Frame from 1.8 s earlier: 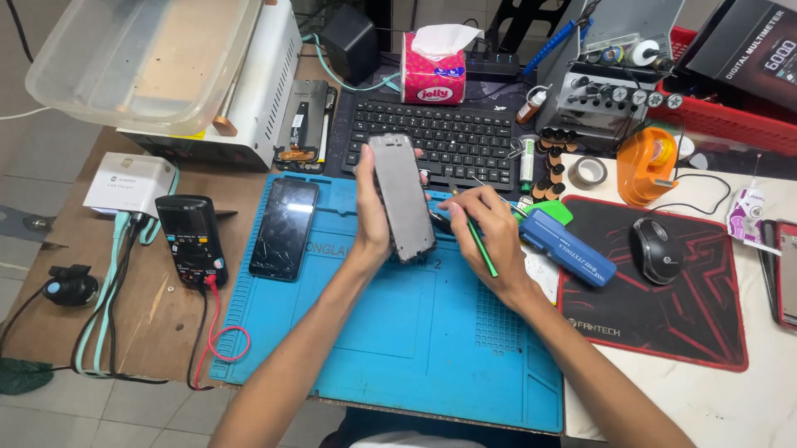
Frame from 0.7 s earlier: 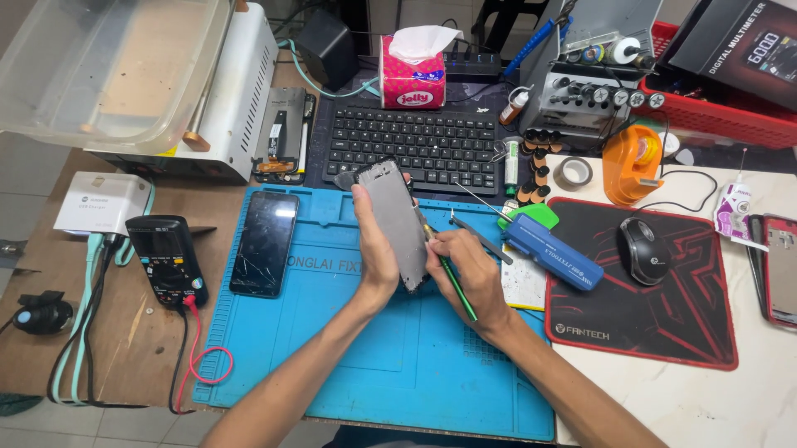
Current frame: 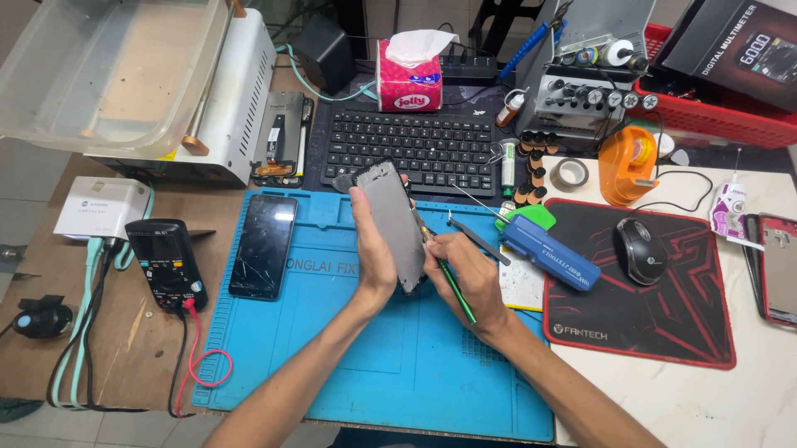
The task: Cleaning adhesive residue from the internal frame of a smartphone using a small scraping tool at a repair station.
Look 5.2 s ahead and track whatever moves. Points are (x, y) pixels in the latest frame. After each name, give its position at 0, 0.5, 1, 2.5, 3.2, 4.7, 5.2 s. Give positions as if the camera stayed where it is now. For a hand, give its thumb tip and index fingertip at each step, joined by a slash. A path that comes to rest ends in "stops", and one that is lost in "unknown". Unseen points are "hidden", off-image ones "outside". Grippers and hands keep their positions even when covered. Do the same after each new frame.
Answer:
left hand: (351, 198)/(409, 176) (334, 197)/(397, 166) (338, 195)/(403, 168) (344, 193)/(409, 171) (369, 199)/(420, 176) (361, 202)/(420, 181) (355, 202)/(414, 177)

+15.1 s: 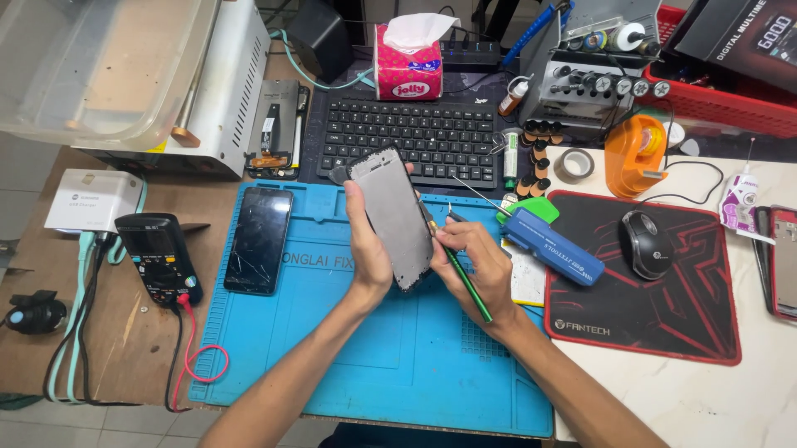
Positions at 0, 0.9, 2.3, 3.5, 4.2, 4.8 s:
gray smartphone frame: (394, 218) (392, 220) (391, 219) (372, 207) (399, 225) (397, 222)
green-handled scraping knife: (461, 273) (458, 272) (468, 224) (454, 207) (472, 279) (466, 276)
left hand: (349, 191)/(412, 166) (347, 195)/(411, 168) (357, 211)/(399, 163) (327, 188)/(393, 152) (350, 188)/(421, 167) (350, 193)/(419, 170)
right hand: (432, 241)/(437, 239) (430, 244)/(431, 240) (413, 209)/(413, 199) (416, 182)/(412, 189) (445, 249)/(453, 245) (442, 249)/(446, 250)

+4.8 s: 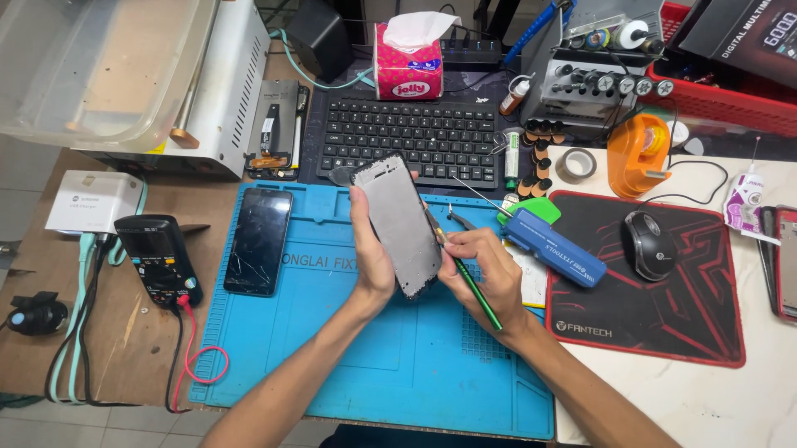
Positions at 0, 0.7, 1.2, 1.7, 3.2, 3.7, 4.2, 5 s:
left hand: (351, 195)/(420, 172) (337, 200)/(409, 170) (340, 201)/(410, 172) (338, 203)/(408, 173) (336, 197)/(408, 172) (333, 196)/(406, 172) (351, 198)/(420, 178) (345, 191)/(405, 171)
right hand: (444, 251)/(447, 253) (437, 254)/(441, 254) (436, 253)/(440, 254) (432, 254)/(434, 249) (436, 258)/(436, 260) (431, 257)/(431, 255) (434, 250)/(434, 246) (438, 255)/(447, 252)

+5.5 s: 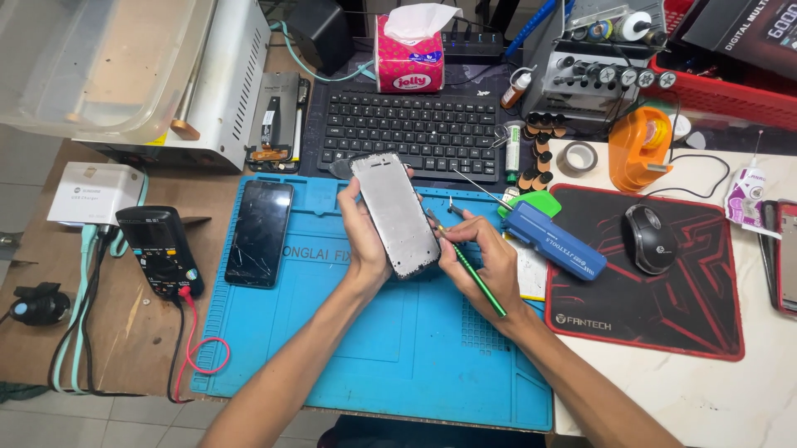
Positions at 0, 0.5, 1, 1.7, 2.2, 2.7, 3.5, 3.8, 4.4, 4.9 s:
left hand: (356, 176)/(412, 167) (365, 178)/(413, 164) (362, 178)/(413, 165) (364, 181)/(413, 167) (368, 182)/(415, 167) (369, 189)/(418, 174) (367, 193)/(418, 178) stops

